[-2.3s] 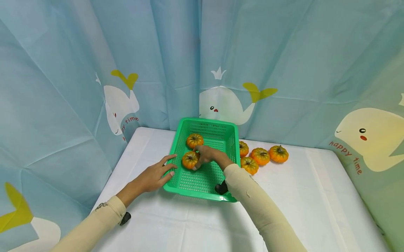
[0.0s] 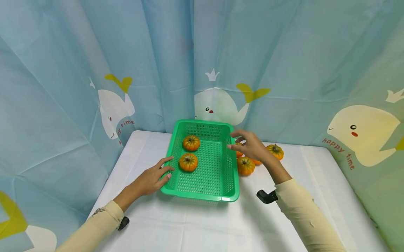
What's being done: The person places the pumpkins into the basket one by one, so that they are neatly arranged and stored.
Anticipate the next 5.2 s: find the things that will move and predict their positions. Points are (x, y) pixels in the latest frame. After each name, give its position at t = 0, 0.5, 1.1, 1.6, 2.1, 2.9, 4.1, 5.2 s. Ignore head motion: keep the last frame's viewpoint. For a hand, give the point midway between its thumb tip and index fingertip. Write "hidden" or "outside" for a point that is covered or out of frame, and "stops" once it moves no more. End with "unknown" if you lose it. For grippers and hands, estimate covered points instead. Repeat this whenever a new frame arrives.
small orange pumpkin: (246, 166) (246, 166) (246, 166) (245, 165) (245, 165) (245, 165) (251, 161) (248, 147)
right hand: (237, 141) (247, 152) (252, 160) (252, 163) (253, 165) (252, 165) (258, 161) (255, 147)

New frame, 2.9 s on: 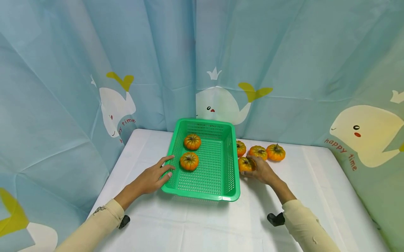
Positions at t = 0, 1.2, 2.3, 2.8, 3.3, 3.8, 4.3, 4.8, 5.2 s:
small orange pumpkin: (246, 165) (252, 161) (249, 147) (238, 142) (227, 142) (218, 142) (213, 142) (209, 143) (205, 144)
right hand: (253, 164) (259, 160) (256, 146) (244, 142) (231, 140) (223, 141) (217, 141) (215, 141) (211, 142)

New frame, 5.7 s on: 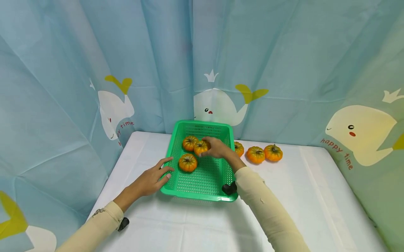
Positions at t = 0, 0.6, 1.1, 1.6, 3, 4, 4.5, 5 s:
small orange pumpkin: (187, 163) (187, 163) (186, 165) (185, 166) (184, 173) stops
small orange pumpkin: (202, 148) (201, 152) (199, 154) (199, 155) (189, 156) stops
right hand: (209, 147) (208, 151) (207, 153) (207, 153) (200, 154) (198, 155) (202, 151) (217, 139)

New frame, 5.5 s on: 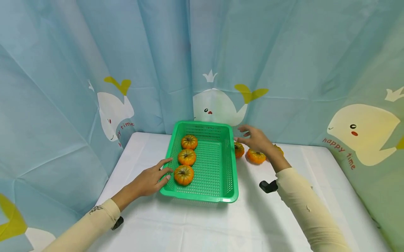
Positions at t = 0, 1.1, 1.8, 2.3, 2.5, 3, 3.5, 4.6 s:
small orange pumpkin: (277, 151) (273, 152) (273, 153) (274, 154) (274, 155) (275, 154) (275, 152) (256, 144)
right hand: (244, 134) (282, 152) (283, 154) (284, 154) (285, 155) (285, 154) (284, 150) (263, 143)

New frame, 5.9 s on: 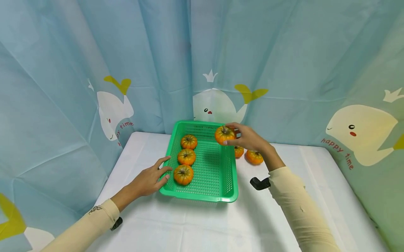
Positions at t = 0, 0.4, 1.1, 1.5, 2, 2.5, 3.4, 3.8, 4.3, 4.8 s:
small orange pumpkin: (225, 135) (217, 132) (207, 135) (205, 137) (205, 141) (207, 144) stops
right hand: (232, 134) (223, 131) (214, 134) (213, 135) (214, 139) (215, 142) (216, 143) (216, 143) (215, 137) (221, 126)

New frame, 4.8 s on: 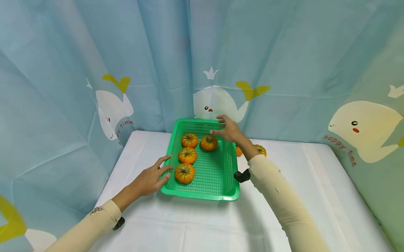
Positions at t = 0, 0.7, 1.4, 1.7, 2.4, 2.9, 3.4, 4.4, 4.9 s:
small orange pumpkin: (259, 150) (259, 150) (259, 150) (257, 153) (257, 152) (256, 152) (256, 153) (256, 144) (251, 139)
right hand: (222, 125) (253, 131) (262, 149) (263, 153) (264, 152) (264, 152) (265, 152) (263, 143) (258, 138)

